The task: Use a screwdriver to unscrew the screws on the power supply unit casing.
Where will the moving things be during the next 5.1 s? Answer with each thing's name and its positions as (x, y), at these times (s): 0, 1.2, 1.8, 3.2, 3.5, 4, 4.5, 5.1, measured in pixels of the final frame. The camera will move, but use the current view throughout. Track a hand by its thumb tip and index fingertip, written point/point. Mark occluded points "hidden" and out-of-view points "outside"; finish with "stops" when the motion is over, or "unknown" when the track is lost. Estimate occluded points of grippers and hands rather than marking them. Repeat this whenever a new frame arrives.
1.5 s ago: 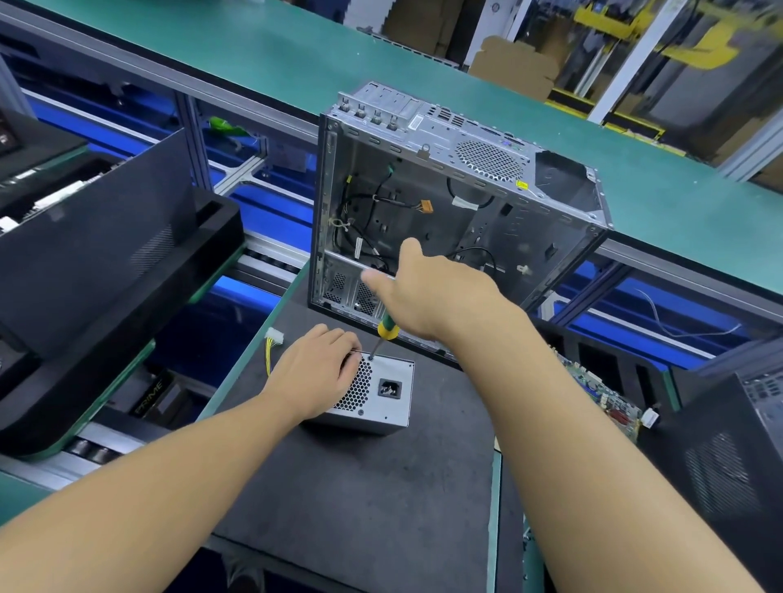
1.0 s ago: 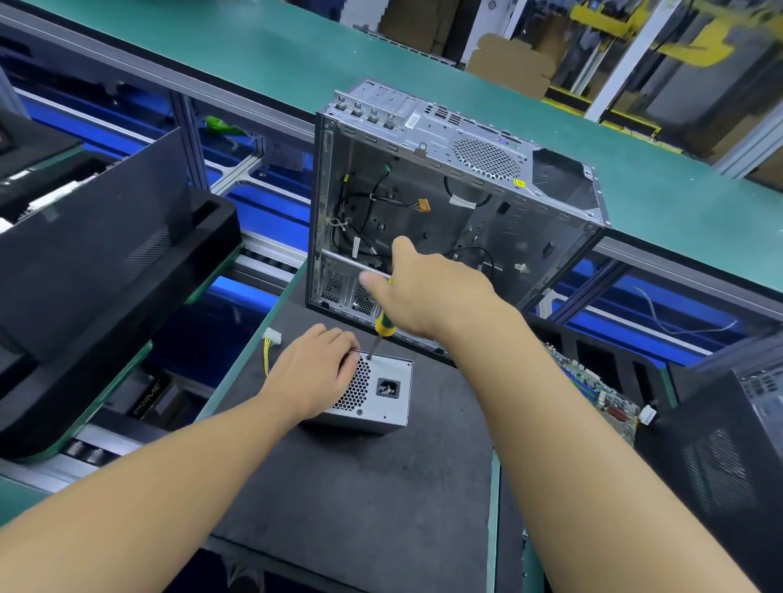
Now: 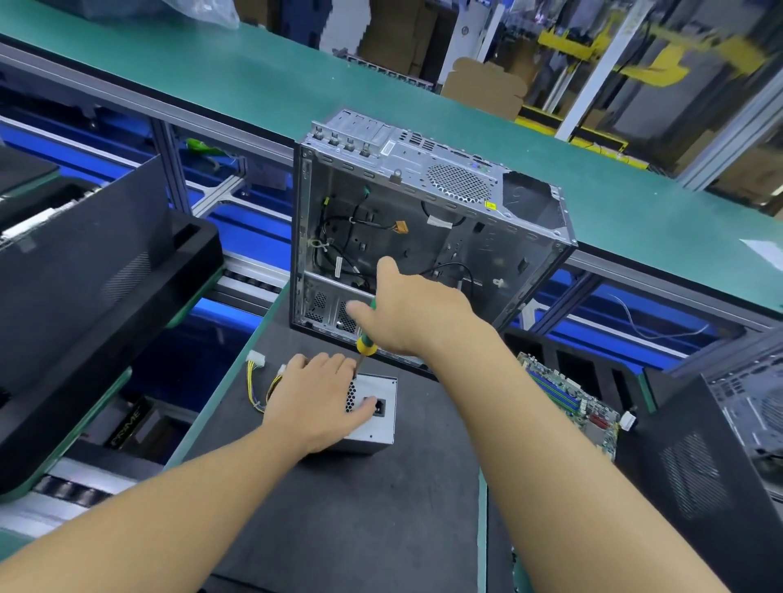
left hand: (371, 394)/(346, 380) (358, 385)/(338, 377) (357, 384)/(339, 374) (355, 385)/(338, 374) (355, 384)/(338, 375) (356, 383)/(338, 377) (359, 386)/(341, 377) (355, 389)/(345, 380)
right hand: (359, 297)/(389, 291) (364, 302)/(384, 299) (374, 315)/(385, 303) (351, 276)/(384, 285) (365, 304)/(380, 297) (354, 294)/(372, 287) (353, 289)/(381, 287) (354, 280)/(385, 289)

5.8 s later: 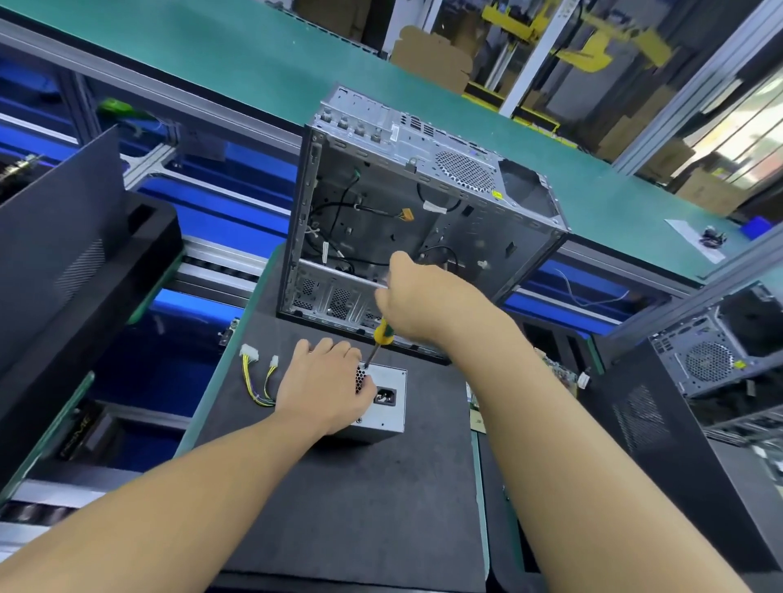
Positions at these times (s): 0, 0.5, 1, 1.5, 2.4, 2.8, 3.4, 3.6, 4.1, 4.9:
right hand: (392, 289)/(402, 289) (388, 288)/(396, 279) (382, 282)/(402, 281) (384, 282)/(402, 284) (375, 289)/(402, 286) (369, 302)/(387, 291) (372, 286)/(391, 287) (378, 302)/(379, 289) (372, 309)/(386, 291) (383, 288)/(395, 287)

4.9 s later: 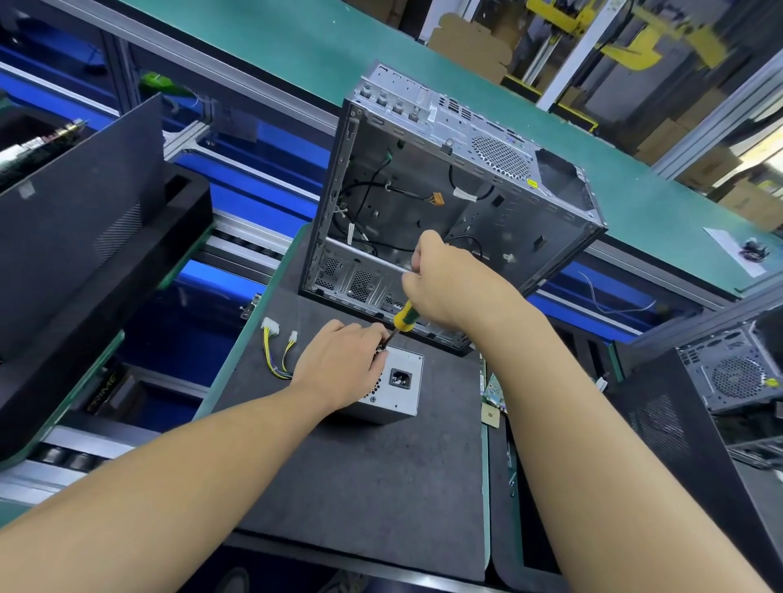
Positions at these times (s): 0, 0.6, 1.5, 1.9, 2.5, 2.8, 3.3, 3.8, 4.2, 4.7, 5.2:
green and yellow screwdriver: (405, 319) (413, 318) (430, 306) (445, 348) (454, 430) (453, 433) (451, 416) (454, 413) (472, 363) (438, 361) (437, 368)
grey metal power supply unit: (372, 383) (372, 382) (371, 377) (371, 377) (371, 377) (371, 377) (371, 377) (366, 381) (378, 369) (388, 369) (388, 370)
small screw: hidden hidden (385, 287) (424, 310) hidden hidden hidden hidden hidden hidden hidden
left hand: (382, 347)/(378, 341) (382, 343)/(377, 344) (384, 287)/(391, 288) (423, 313)/(422, 308) (500, 420)/(500, 421) (534, 441)/(540, 439) (503, 400)/(505, 398) (358, 413)/(413, 336) (365, 400)/(401, 332) (393, 400)/(397, 342) (396, 402)/(401, 369)
right hand: (410, 268)/(422, 268) (418, 287)/(425, 274) (461, 293)/(467, 301) (458, 362)/(468, 360) (451, 439)/(454, 418) (453, 438)/(460, 430) (450, 443)/(460, 422) (458, 442)/(462, 424) (473, 362)/(483, 360) (447, 341)/(457, 341) (445, 347)/(457, 346)

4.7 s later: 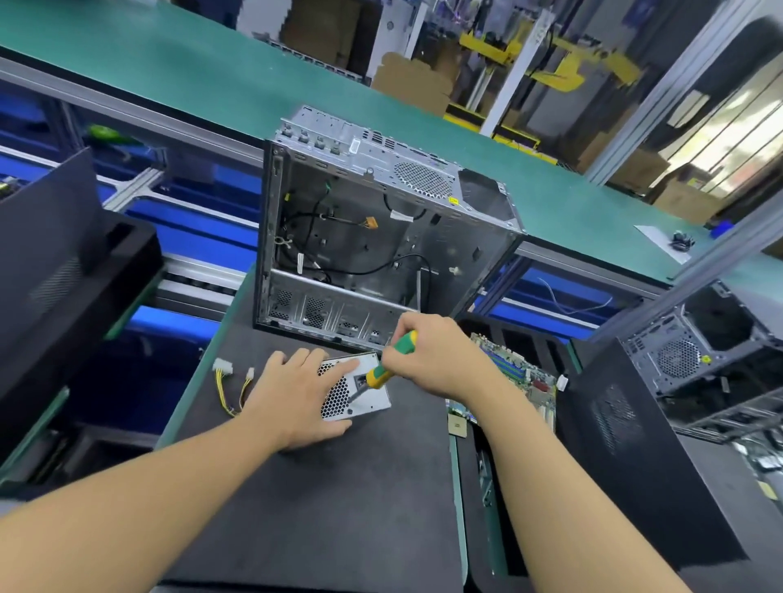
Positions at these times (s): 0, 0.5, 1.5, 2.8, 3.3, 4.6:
green and yellow screwdriver: (379, 375) (378, 382) (376, 385) (365, 381) (365, 381) (374, 382)
left hand: (348, 422)/(349, 364) (351, 423)/(355, 389) (351, 416)/(349, 399) (351, 420)/(339, 364) stops
right hand: (385, 355)/(397, 354) (384, 361)/(396, 359) (366, 356)/(396, 354) (366, 362)/(375, 342) (368, 361)/(372, 349) (380, 341)/(384, 345)

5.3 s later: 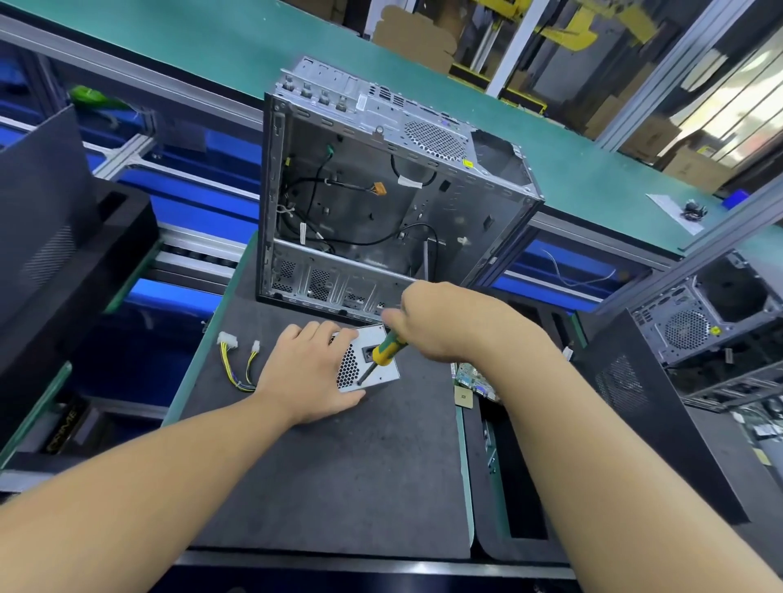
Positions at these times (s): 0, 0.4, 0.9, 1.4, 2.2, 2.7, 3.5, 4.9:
right hand: (405, 311)/(409, 328) (390, 321)/(384, 326) (380, 323)/(390, 317) (383, 345)/(366, 328) (369, 296)/(419, 323) (381, 337)/(389, 323) (372, 307)/(395, 315) (365, 344)/(378, 333)

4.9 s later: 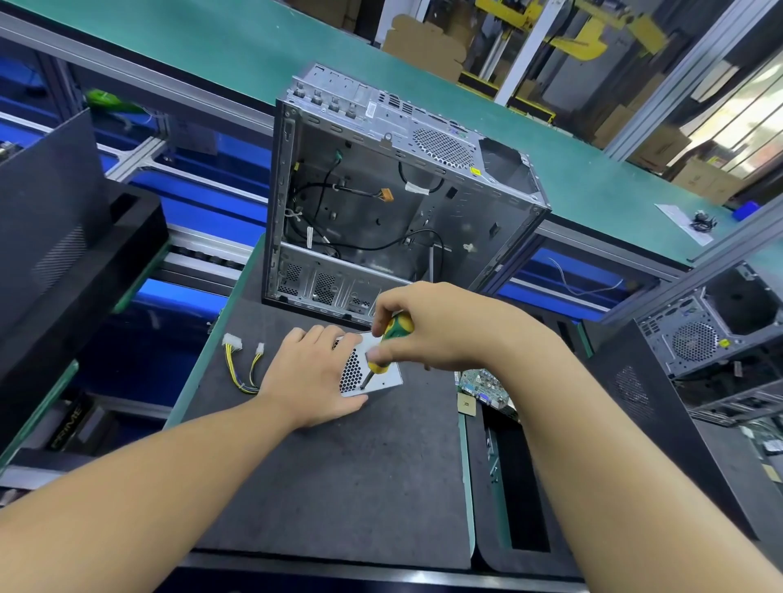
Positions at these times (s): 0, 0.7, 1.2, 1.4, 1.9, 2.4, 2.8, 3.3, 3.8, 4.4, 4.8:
green and yellow screwdriver: (380, 361) (388, 359) (385, 359) (388, 362) (389, 363) (384, 358) (387, 359) (386, 359) (390, 358) (391, 347) (392, 361)
left hand: (363, 398)/(350, 344) (366, 388)/(352, 319) (370, 392)/(347, 341) (368, 394)/(344, 345) (368, 395)/(349, 336) (368, 395)/(348, 338) (368, 394)/(348, 337) (367, 395)/(347, 340) (369, 395)/(346, 346) stops
right hand: (369, 349)/(382, 338) (402, 334)/(415, 329) (398, 344)/(386, 333) (386, 320)/(405, 323) (401, 330)/(404, 331) (401, 343)/(379, 329) (401, 324)/(404, 317) (399, 317)/(407, 322) (376, 308)/(401, 311) (385, 348)/(379, 329) (384, 318)/(395, 315)

